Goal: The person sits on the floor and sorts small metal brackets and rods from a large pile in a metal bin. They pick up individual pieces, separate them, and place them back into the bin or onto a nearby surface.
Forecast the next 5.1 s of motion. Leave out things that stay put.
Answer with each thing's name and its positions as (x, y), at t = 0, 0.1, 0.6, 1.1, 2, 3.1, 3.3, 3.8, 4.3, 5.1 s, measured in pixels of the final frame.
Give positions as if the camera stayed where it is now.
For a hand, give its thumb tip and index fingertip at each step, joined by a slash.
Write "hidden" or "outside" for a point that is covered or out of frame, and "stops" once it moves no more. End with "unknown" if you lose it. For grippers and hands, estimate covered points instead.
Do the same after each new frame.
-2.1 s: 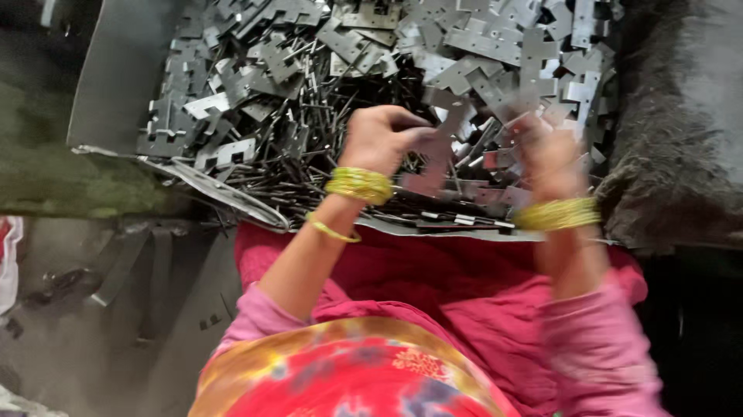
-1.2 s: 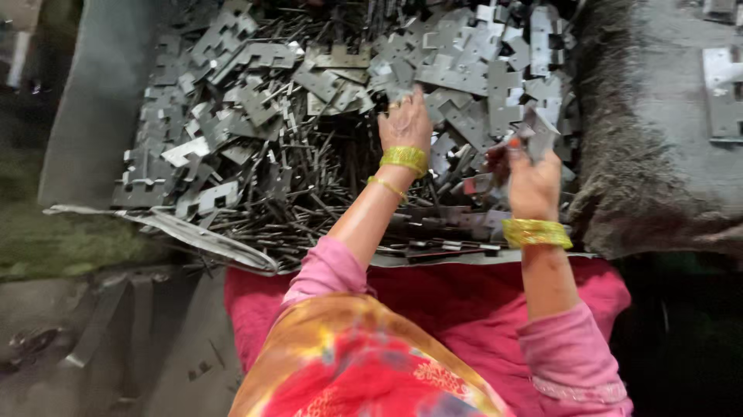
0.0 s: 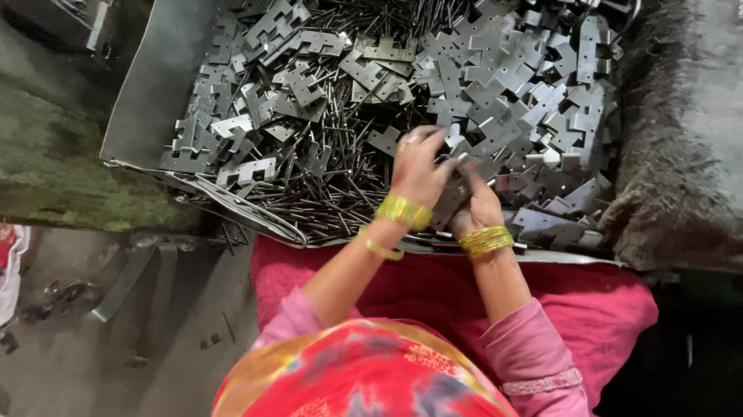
notched metal hinge leaf: (457, 191) (450, 191) (423, 203) (668, 147) hidden hidden hidden hidden hidden hidden
notched metal hinge leaf: (462, 164) (446, 186) (418, 200) (666, 142) hidden hidden hidden hidden hidden hidden
notched metal hinge leaf: hidden hidden hidden (441, 140) (510, 156) (395, 211) (432, 198) outside hidden hidden
notched metal hinge leaf: hidden hidden hidden hidden hidden (388, 205) (429, 190) outside hidden hidden
notched metal hinge leaf: hidden hidden hidden hidden hidden hidden hidden hidden (415, 171) (440, 124)
left hand: (455, 161)/(446, 134) (446, 184)/(435, 163) (341, 167)/(330, 159) (410, 122)/(403, 73) (418, 120)/(417, 119) (378, 208)/(380, 198) (311, 117)/(311, 119) (291, 86)/(283, 96) (380, 164)/(387, 160) (392, 157)/(397, 157)
right hand: (470, 162)/(463, 156) (463, 168)/(455, 161) (452, 207)/(447, 194) (686, 121)/(742, 101) (517, 164)/(526, 157) (406, 204)/(400, 181) (436, 206)/(437, 194) outside outside (454, 134)/(454, 140)

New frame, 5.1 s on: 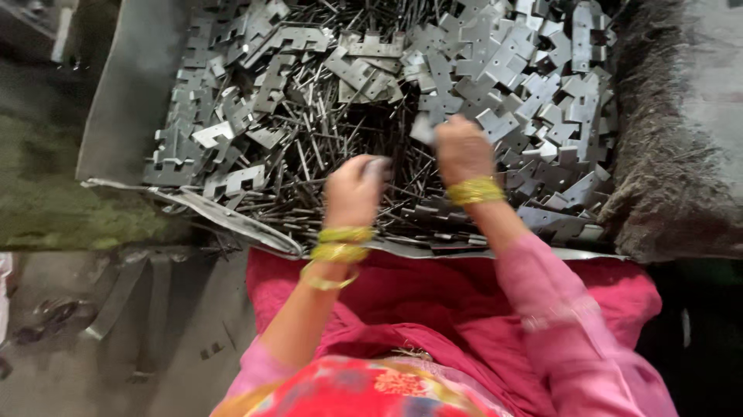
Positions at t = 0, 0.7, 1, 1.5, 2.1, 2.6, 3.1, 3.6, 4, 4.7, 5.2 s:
notched metal hinge leaf: (427, 127) (437, 201) (391, 217) (515, 199) hidden hidden hidden hidden hidden hidden hidden
notched metal hinge leaf: hidden (424, 201) (384, 221) (512, 191) hidden hidden hidden hidden hidden hidden hidden
notched metal hinge leaf: hidden hidden hidden (245, 179) (470, 174) (365, 208) (400, 147) (580, 167) (499, 212) (495, 202) (466, 201)
notched metal hinge leaf: hidden hidden hidden hidden hidden hidden hidden (464, 138) (419, 180) (489, 192) (460, 195)
left hand: (377, 167)/(383, 165) (416, 198)/(411, 188) (380, 231)/(373, 210) (271, 187)/(270, 184) (460, 173)/(469, 151) (352, 208)/(344, 178) (334, 183)/(335, 176) (469, 141)/(451, 148) (411, 182)/(400, 153) (484, 160)/(458, 153) (439, 216)/(425, 197)
right hand: (443, 137)/(442, 144) (455, 175)/(433, 172) (390, 196)/(390, 179) (531, 211)/(536, 204) (496, 183)/(495, 164) (389, 227)/(381, 223) (413, 163)/(410, 162) (594, 140)/(579, 138) (497, 194)/(492, 184) (535, 186)/(484, 163) (516, 191)/(461, 170)

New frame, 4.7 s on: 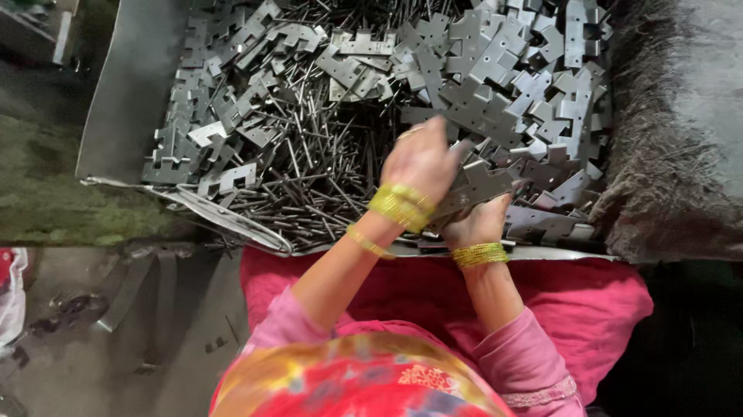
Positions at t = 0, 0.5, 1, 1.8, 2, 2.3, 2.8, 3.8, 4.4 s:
notched metal hinge leaf: (478, 191) (449, 191) (397, 236) outside hidden hidden hidden hidden hidden
notched metal hinge leaf: (470, 181) (443, 185) (392, 232) outside hidden hidden hidden hidden hidden
notched metal hinge leaf: hidden hidden hidden hidden (406, 185) (404, 141) (539, 131) (399, 119) (438, 174)
notched metal hinge leaf: hidden hidden hidden hidden (434, 121) (434, 121) (450, 117) (276, 228) (396, 192)
left hand: (464, 149)/(439, 142) (421, 206)/(408, 186) (381, 237)/(384, 222) (240, 124)/(245, 129) (383, 176)/(388, 165) (292, 171)/(293, 163) (432, 123)/(422, 102) (262, 212)/(265, 210) (406, 150)/(403, 142)
right hand: (518, 175)/(467, 153) (499, 180)/(445, 160) (405, 234)/(396, 216) (632, 103)/(682, 73) (413, 213)/(396, 178) (415, 163)/(425, 159) (513, 148)/(519, 142) (391, 142)/(397, 128) (439, 145)/(424, 146)

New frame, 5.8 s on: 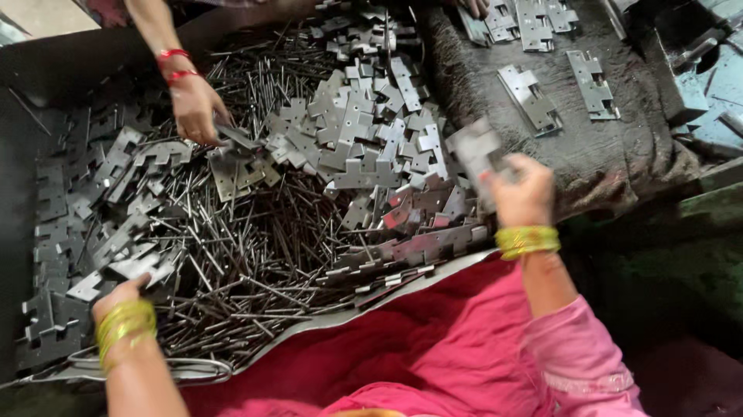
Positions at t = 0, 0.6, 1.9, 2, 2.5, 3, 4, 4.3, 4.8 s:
notched metal hinge leaf: (481, 160) (576, 73) (559, 93) (559, 93) hidden hidden hidden hidden hidden
notched metal hinge leaf: (477, 154) (573, 70) (556, 94) (556, 94) hidden hidden hidden hidden hidden
notched metal hinge leaf: (142, 269) (146, 303) (429, 223) (411, 232) (335, 281) (335, 298) (535, 111) hidden hidden
notched metal hinge leaf: hidden hidden (355, 169) (334, 194) (329, 282) (330, 295) (538, 111) hidden hidden
notched metal hinge leaf: hidden hidden hidden hidden hidden hidden (133, 253) (222, 244) (333, 288)
notched metal hinge leaf: hidden hidden hidden hidden hidden hidden (193, 244) (303, 249) (303, 249)
left hand: (151, 269)/(149, 286) (134, 326)/(125, 329) (361, 176)/(350, 165) (335, 194)/(328, 190) (325, 302)/(306, 293) (203, 261)/(209, 255) (175, 286)/(164, 284) (234, 266)/(229, 275) (339, 314)/(338, 313)
right hand: (484, 175)/(498, 167) (526, 96)/(551, 77) (421, 206)/(418, 205) (399, 220)/(396, 211) (327, 264)/(321, 256) (356, 296)/(353, 286) (444, 180)/(455, 161) (339, 276)/(329, 271) (338, 277)/(319, 274)

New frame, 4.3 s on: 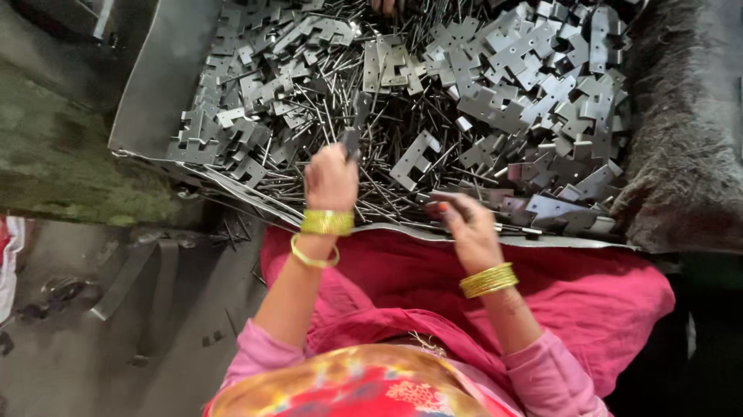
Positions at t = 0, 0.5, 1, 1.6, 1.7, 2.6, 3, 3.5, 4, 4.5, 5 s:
notched metal hinge leaf: (356, 125) (432, 210) (478, 161) (469, 140) (467, 137) (455, 178) (464, 185) (624, 97) hidden hidden hidden
notched metal hinge leaf: hidden hidden hidden hidden hidden (406, 144) (452, 187) (620, 92) hidden hidden hidden
notched metal hinge leaf: (414, 160) (414, 160) (414, 160) (414, 160) (414, 160) (414, 160) (414, 160) (418, 154) (473, 172) (424, 149) (424, 191)
left hand: (358, 149)/(349, 155) (428, 233)/(426, 233) (422, 167)/(424, 165) (394, 125)/(392, 127) (417, 105)/(412, 106) (386, 140)/(387, 134) (442, 203)/(430, 192) (414, 166)/(404, 149) (448, 183)/(449, 178) (376, 188)/(376, 181) (415, 167)/(413, 164)
right hand: (442, 203)/(433, 195) (443, 202)/(423, 193) (490, 132)/(478, 127) (443, 169)/(450, 171) (444, 175)/(453, 175) (452, 152)/(440, 150) (467, 168)/(453, 161) (622, 138)/(640, 124) (498, 162)/(479, 166) (416, 131)/(413, 131) (438, 213)/(417, 156)

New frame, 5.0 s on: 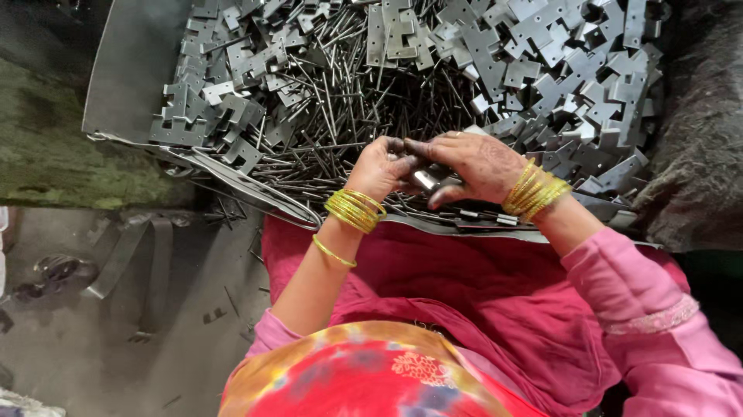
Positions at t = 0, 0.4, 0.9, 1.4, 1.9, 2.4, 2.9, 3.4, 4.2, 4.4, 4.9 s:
notched metal hinge leaf: (423, 176) (497, 127) (430, 149) (524, 175) (460, 170) (459, 202) (641, 201) outside hidden hidden hidden
notched metal hinge leaf: hidden (458, 184) (349, 137) (514, 168) (440, 183) (455, 197) (635, 192) outside hidden hidden hidden
notched metal hinge leaf: hidden hidden hidden hidden hidden hidden hidden (426, 138) (417, 111) (380, 127) (638, 154)
left hand: (413, 149)/(411, 144) (433, 165)/(429, 158) (352, 153)/(350, 139) (523, 140)/(517, 131) (420, 201)/(419, 185) (252, 136)/(244, 141) (276, 117)/(260, 127) (413, 165)/(421, 142) (355, 184)/(352, 171) (352, 180)/(349, 172) (479, 165)/(471, 160)
right hand: (438, 201)/(416, 138) (481, 135)/(478, 131) (443, 159)/(440, 157) (559, 155)/(522, 141) (453, 164)/(465, 137) (467, 212)/(472, 200) (636, 207)/(658, 187) outside (421, 134)/(421, 132) (398, 137)/(401, 138) (604, 144)/(605, 132)

